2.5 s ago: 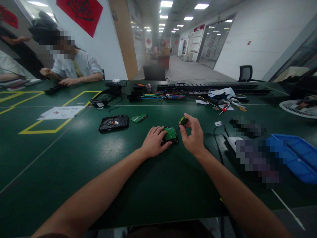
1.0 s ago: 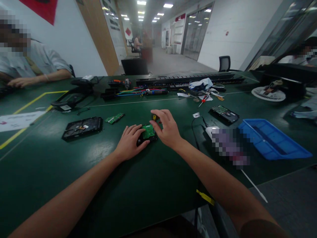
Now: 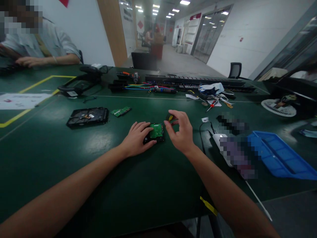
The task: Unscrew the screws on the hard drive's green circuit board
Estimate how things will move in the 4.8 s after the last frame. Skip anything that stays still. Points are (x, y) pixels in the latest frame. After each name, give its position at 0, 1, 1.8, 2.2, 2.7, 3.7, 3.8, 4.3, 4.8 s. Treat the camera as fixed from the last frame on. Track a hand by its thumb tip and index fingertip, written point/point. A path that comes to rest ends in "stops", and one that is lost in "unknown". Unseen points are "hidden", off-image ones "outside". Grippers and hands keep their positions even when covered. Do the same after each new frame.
right hand: (168, 122)/(168, 111) (168, 124)/(173, 111) (168, 125)/(173, 110) (168, 125)/(173, 110) (168, 125)/(173, 111) (169, 126)/(175, 110) (169, 126)/(174, 110) stops

